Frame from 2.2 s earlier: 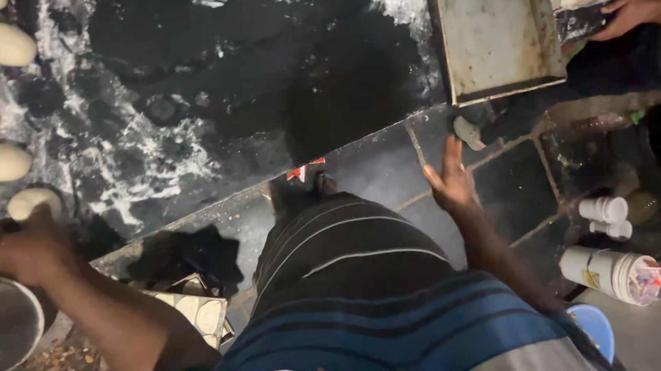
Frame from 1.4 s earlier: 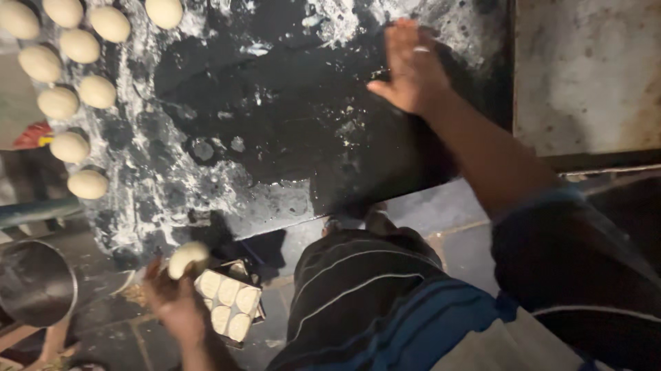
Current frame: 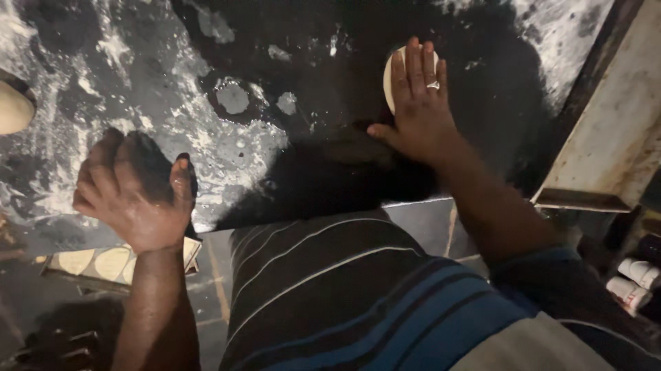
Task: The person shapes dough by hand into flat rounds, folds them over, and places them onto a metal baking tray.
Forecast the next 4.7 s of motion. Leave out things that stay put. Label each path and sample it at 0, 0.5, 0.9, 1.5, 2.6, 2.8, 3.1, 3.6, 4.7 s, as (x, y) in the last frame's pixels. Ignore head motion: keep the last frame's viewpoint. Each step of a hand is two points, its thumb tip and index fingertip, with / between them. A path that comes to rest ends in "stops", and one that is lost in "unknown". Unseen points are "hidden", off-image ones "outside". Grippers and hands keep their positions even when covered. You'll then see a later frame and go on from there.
pale dough piece: (409, 80) (400, 73) (462, 41) (440, 52) (430, 124) (432, 115) (431, 113) (432, 118) (460, 114)
left hand: (179, 166)/(136, 142) (181, 174)/(138, 159) (183, 170)/(142, 157) (178, 176)/(144, 162) (167, 163)/(134, 143) (168, 161)/(136, 143) (171, 162)/(133, 148) (180, 162)/(141, 148) (166, 126)/(120, 109)
right hand: (368, 133)/(401, 61) (414, 62)/(420, 42) (454, 74)/(460, 36) (461, 34)/(468, 20) (403, 83)/(433, 32) (399, 84)/(425, 30) (389, 106)/(423, 54) (421, 109)/(456, 61) (413, 171)/(425, 154)

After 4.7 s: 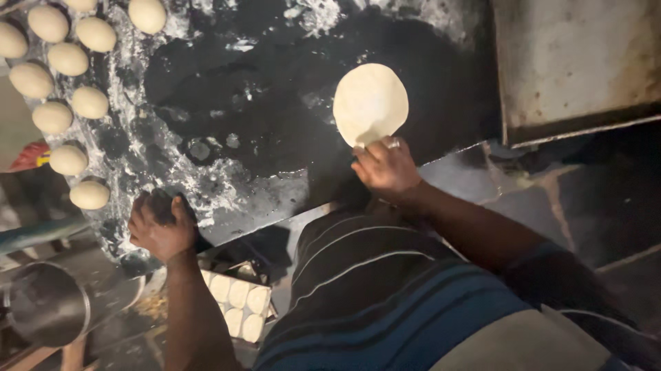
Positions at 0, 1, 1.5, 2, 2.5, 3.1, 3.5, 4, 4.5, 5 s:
pale dough piece: (371, 105) (365, 98) (375, 101) (366, 100) (377, 110) (455, 59) outside outside stops
pale dough piece: (90, 195) (90, 195) (90, 195) (90, 195) (90, 195) (90, 195) (90, 195) (90, 195) (218, 172) (344, 150)
left hand: (179, 196)/(156, 195) (173, 196)/(144, 194) (244, 186)/(212, 164) (365, 135)/(359, 87) (372, 92)/(376, 80) (455, 32)/(464, 4) outside (350, 54)/(339, 44) (115, 176)/(97, 188) (293, 222)/(266, 176)
right hand: (355, 166)/(356, 148) (352, 138)/(372, 83) (346, 148)/(369, 95) (368, 148)/(386, 103) (412, 110)/(413, 100) (519, 51)/(515, 46) outside (544, 103)/(551, 74) (487, 145)/(501, 126) (370, 176)/(371, 137)

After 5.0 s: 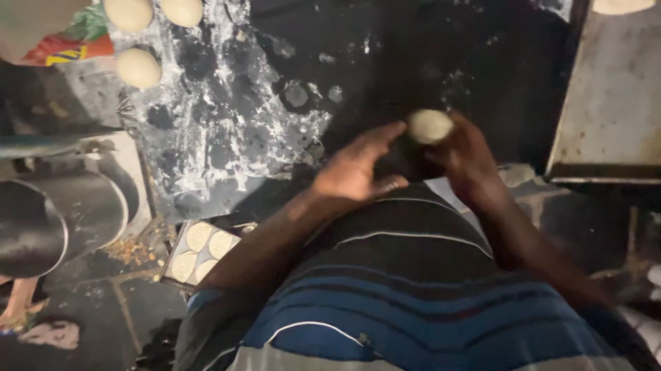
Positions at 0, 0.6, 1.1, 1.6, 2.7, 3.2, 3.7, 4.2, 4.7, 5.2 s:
pale dough piece: (430, 126) (397, 44) (399, 23) (411, 45) hidden (427, 105) (444, 103) (425, 103) (409, 89) (401, 93)
left hand: (390, 175)/(380, 125) (202, 188)/(180, 173) (194, 186)/(179, 176) (190, 184)/(175, 173) (201, 175)/(186, 160) (197, 172)/(184, 159) (201, 174)/(188, 164) (340, 184)/(341, 152) (402, 131)/(417, 104) (442, 85)/(444, 78)
right hand: (451, 156)/(458, 121) (374, 61)/(376, 36) (354, 68)/(352, 11) (418, 50)/(411, 42) unknown

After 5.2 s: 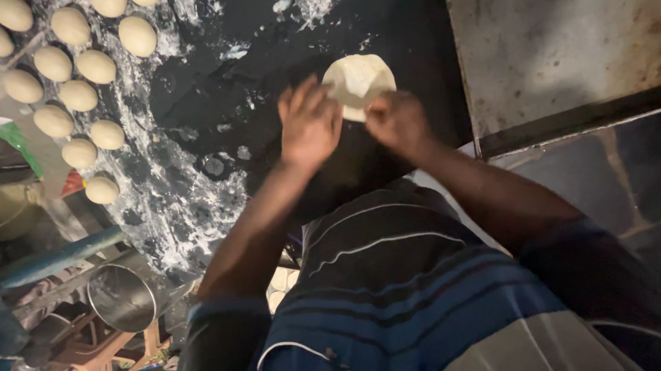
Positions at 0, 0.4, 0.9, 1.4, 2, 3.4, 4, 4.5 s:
pale dough piece: (358, 87) (365, 79) (373, 73) (397, 95) outside hidden hidden outside
pale dough piece: (101, 190) (101, 190) (101, 190) (101, 190) (101, 190) (128, 158) (297, 140) (262, 120)
left hand: (337, 109)/(334, 105) (358, 125)/(356, 74) (347, 76)/(340, 55) (345, 94)/(344, 71) (519, 2)/outside (117, 186)/(122, 174) (170, 248)/(152, 245) (161, 273)/(148, 271)
right hand: (369, 115)/(373, 110) (357, 148)/(370, 88) (393, 92)/(408, 73) (403, 110)/(407, 86) outside unknown

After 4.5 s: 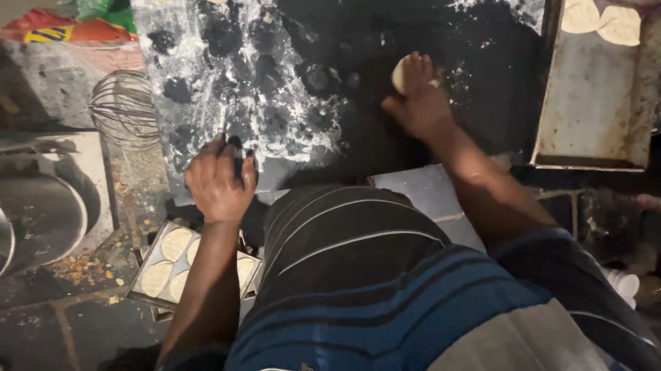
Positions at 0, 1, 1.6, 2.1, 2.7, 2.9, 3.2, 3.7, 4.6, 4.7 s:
pale dough piece: (410, 76) (454, 74) (453, 76) (437, 83) (443, 82) (451, 74) (435, 73) (438, 71) (430, 85) (428, 84)
left hand: (247, 154)/(229, 145) (244, 152)/(229, 140) (246, 156)/(231, 142) (242, 157)/(227, 144) (247, 158)/(232, 144) (245, 156)/(229, 143) (244, 153)/(231, 142) (243, 152)/(231, 141) (301, 162)/(292, 139) (335, 158)/(336, 129)
right hand: (392, 96)/(410, 58) (502, 29)/(512, 19) (437, 22)/outside (424, 60)/(450, 27) (420, 44)/(457, 10) (394, 64)/(429, 29) (404, 71)/(428, 40) (425, 70)/(455, 36) (421, 98)/(445, 57) (428, 93)/(453, 53)

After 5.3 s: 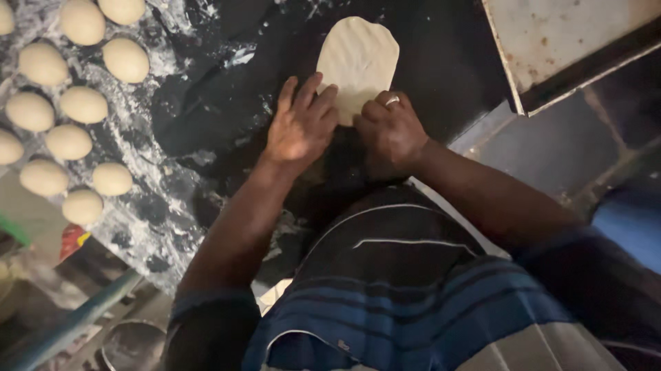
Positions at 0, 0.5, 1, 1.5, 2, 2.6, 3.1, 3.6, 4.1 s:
pale dough piece: (356, 68) (342, 56) (375, 57) (418, 58) outside hidden hidden hidden (272, 48)
pale dough piece: (112, 178) (112, 178) (112, 178) (112, 178) (112, 178) (112, 178) (92, 175) (182, 181) (184, 152)
left hand: (329, 123)/(330, 113) (350, 99)/(343, 54) (347, 45)/(347, 30) (367, 61)/(365, 32) outside (190, 152)/(170, 148) (97, 174)/(99, 170) (185, 252)/(160, 241) (200, 312)/(183, 307)
right hand: (367, 137)/(364, 122) (359, 114)/(373, 59) (393, 66)/(402, 55) (432, 66)/(429, 54) outside (537, 39)/(542, 30) (514, 156)/(518, 153) (335, 198)/(323, 183) (199, 140)/(183, 112)

